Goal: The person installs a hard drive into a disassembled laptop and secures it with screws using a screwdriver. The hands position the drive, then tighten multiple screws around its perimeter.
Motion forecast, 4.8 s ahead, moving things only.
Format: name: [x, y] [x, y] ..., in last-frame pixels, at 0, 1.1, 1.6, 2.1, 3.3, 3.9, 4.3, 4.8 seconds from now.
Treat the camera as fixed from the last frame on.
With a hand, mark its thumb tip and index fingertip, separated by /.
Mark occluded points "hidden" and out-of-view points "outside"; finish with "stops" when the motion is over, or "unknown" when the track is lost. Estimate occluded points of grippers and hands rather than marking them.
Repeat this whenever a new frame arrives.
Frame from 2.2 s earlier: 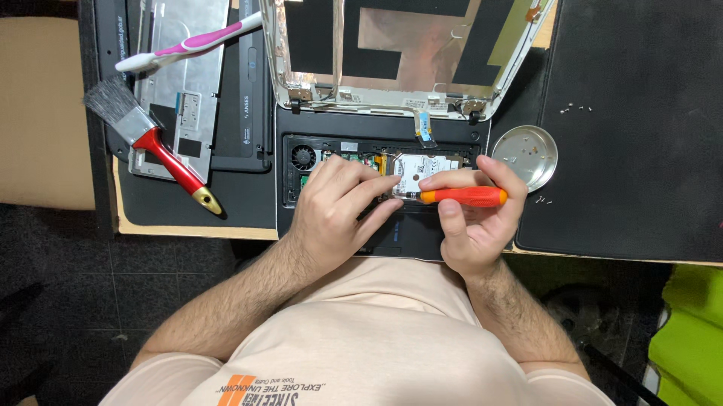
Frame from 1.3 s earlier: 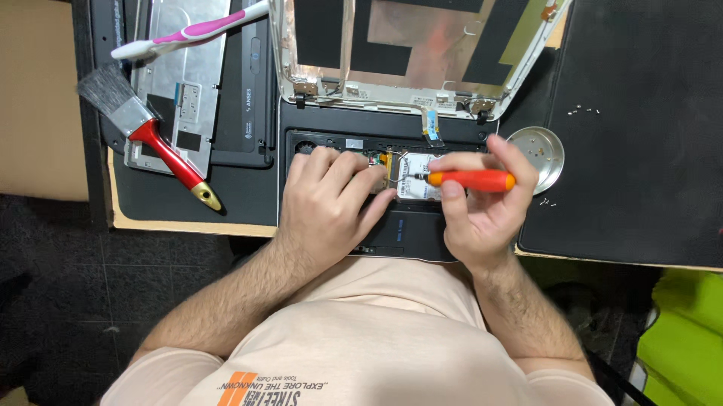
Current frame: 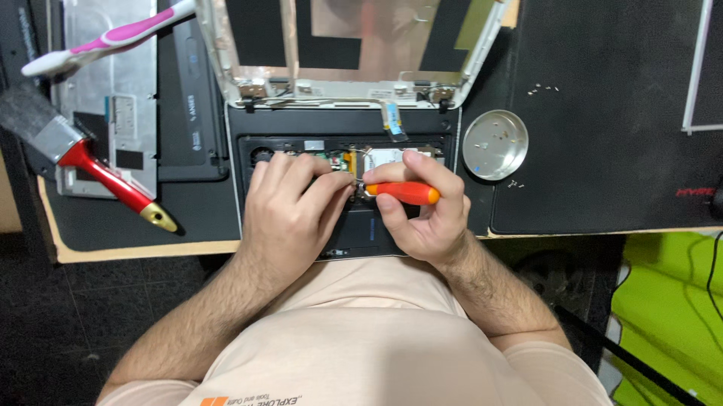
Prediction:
orange-red screwdriver: [395, 191] [534, 155] [465, 173] [455, 190] [452, 201] [423, 162] [390, 145] [383, 143]
left hand: [347, 183]/[351, 179] [390, 177]/[378, 178] [391, 196]/[381, 179] [382, 193]/[377, 192] [384, 192]/[383, 190] [359, 180]/[343, 158] [360, 185]/[339, 158] [358, 186]/[337, 158]
right hand: [379, 194]/[409, 151] [526, 147]/[570, 125] [462, 173]/[496, 132] [456, 192]/[499, 152] [438, 204]/[485, 173] [406, 163]/[447, 122] [375, 145]/[408, 101] [366, 142]/[390, 100]

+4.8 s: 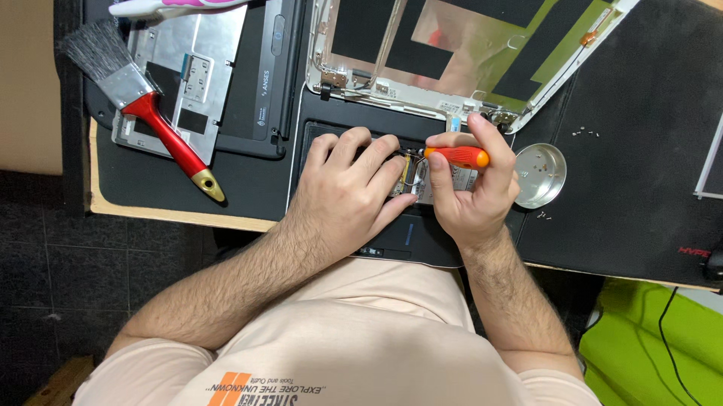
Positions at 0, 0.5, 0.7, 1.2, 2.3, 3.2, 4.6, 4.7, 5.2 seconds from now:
orange-red screwdriver: [452, 156] [445, 155] [438, 153] hidden hidden [429, 154] hidden hidden hidden
left hand: [413, 192]/[399, 162] [411, 191]/[400, 162] [413, 194]/[400, 164] [413, 193]/[402, 165] [415, 193]/[402, 167] [416, 200]/[404, 155] [416, 219]/[407, 141] stops
right hand: [434, 152]/[471, 117] [424, 148]/[440, 138] [443, 152]/[453, 149] [421, 149]/[475, 162] [421, 139]/[475, 156] [453, 144]/[457, 153] [436, 147]/[448, 147] [449, 151]/[446, 152] [438, 147]/[441, 153]

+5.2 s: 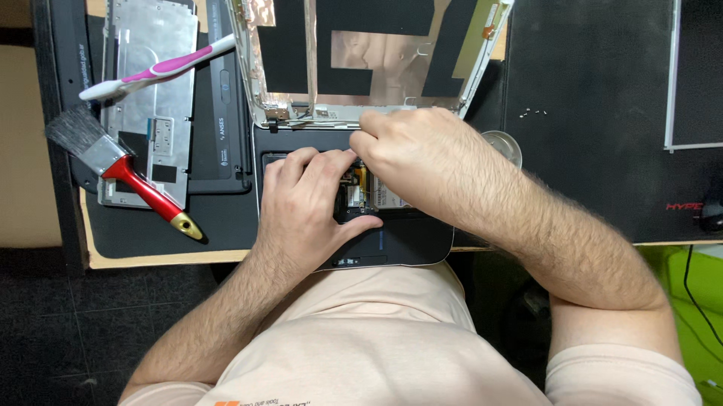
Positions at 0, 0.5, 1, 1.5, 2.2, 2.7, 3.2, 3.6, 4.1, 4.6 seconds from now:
orange-red screwdriver: hidden hidden hidden hidden hidden [457, 193] [440, 216] [453, 217] [448, 213] [446, 216]
left hand: [380, 223]/[352, 155] [382, 223]/[351, 154] [382, 220]/[351, 156] [382, 218]/[349, 155] [380, 218]/[349, 158] [381, 223]/[350, 156] [381, 219]/[354, 162] [385, 221]/[382, 196] [389, 218]/[390, 213] [387, 216]/[385, 218]
right hand: [383, 153]/[385, 158] [393, 155]/[390, 163] [390, 158]/[394, 168] [396, 152]/[396, 165] [384, 162]/[381, 161] [439, 195]/[450, 188] [417, 212]/[447, 208] [431, 213]/[465, 206] [429, 211]/[461, 200] [422, 214]/[460, 203]

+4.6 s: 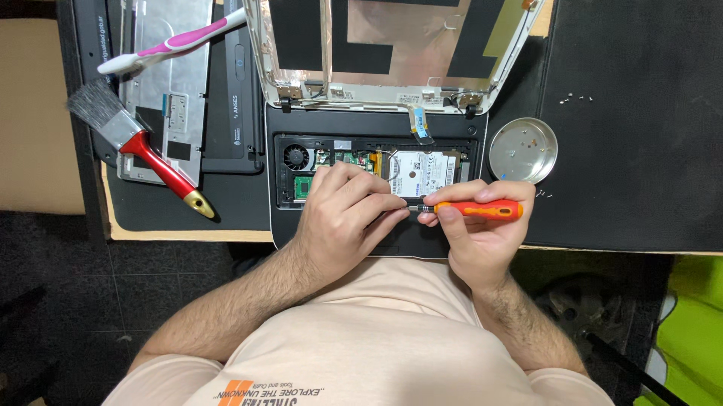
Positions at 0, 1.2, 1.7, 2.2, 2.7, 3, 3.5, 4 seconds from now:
orange-red screwdriver: [468, 209] [538, 161] [514, 162] [509, 160] [510, 155] [500, 152] [491, 152] [484, 157]
left hand: [404, 205]/[401, 207] [453, 234]/[464, 173] [457, 237]/[457, 168] [457, 234]/[458, 167] [461, 223]/[464, 155] [462, 219]/[460, 163] [461, 221]/[459, 160] [454, 231]/[462, 162]
right hand: [442, 205]/[484, 195] [523, 161]/[539, 149] [489, 161]/[514, 151] [481, 160]/[510, 149] [475, 154]/[503, 146] [475, 157]/[506, 140] [508, 156]/[531, 147] [484, 148]/[539, 156]

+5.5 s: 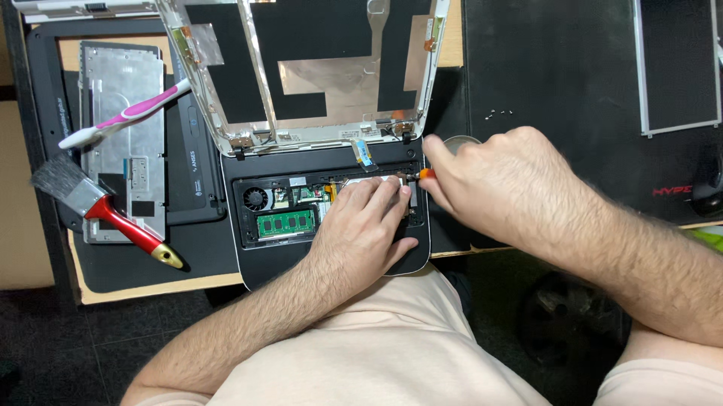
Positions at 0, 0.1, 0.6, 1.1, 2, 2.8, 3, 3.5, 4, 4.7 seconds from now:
orange-red screwdriver: [427, 174] [423, 176] [424, 175] [412, 177] [409, 176] [447, 171] [457, 169] [545, 178] [512, 172] [518, 182]
left hand: [412, 246]/[406, 188] [412, 246]/[406, 188] [412, 246]/[406, 188] [412, 247]/[405, 188] [412, 246]/[406, 188] [413, 245]/[405, 188] [411, 248]/[409, 189] [406, 248]/[411, 200] [410, 252]/[407, 224] [407, 251]/[402, 223]
right hand: [426, 177]/[454, 163] [428, 174]/[451, 167] [428, 173]/[453, 159] [419, 172]/[463, 174] [446, 165]/[446, 183] [440, 175]/[443, 172] [452, 179]/[468, 161] [571, 182]/[550, 168] [496, 165]/[517, 166] [506, 176]/[529, 177]

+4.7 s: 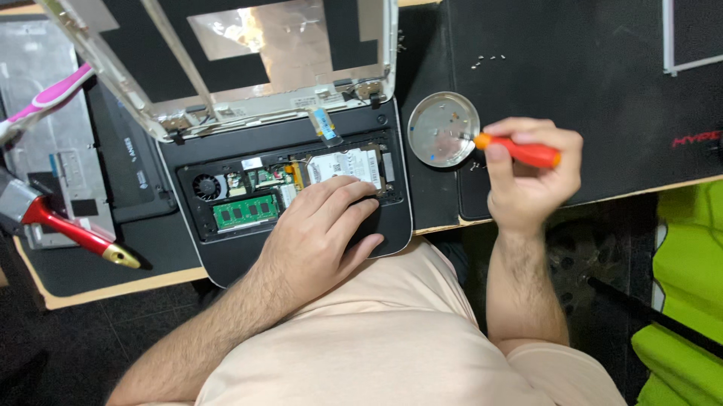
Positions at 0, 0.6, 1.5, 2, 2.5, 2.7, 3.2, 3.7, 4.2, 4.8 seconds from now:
orange-red screwdriver: [508, 148] [425, 214] [412, 229] [443, 208] [435, 211] [439, 210] [441, 224] [433, 226] [434, 229] [432, 208]
left hand: [382, 235]/[375, 203] [364, 213]/[364, 208] [363, 210]/[360, 211] [384, 225]/[379, 198] [386, 224]/[380, 197] [388, 225]/[382, 198] [378, 212]/[374, 201] [374, 205]/[375, 204] [377, 207]/[376, 208] [381, 215]/[377, 196]
right hand: [494, 141]/[522, 140] [413, 212]/[441, 205] [391, 226]/[420, 219] [433, 204]/[460, 197] [420, 202]/[450, 200] [426, 205]/[454, 203] [434, 224]/[459, 213] [421, 230]/[449, 214] [418, 231]/[447, 215] [421, 210]/[441, 197]

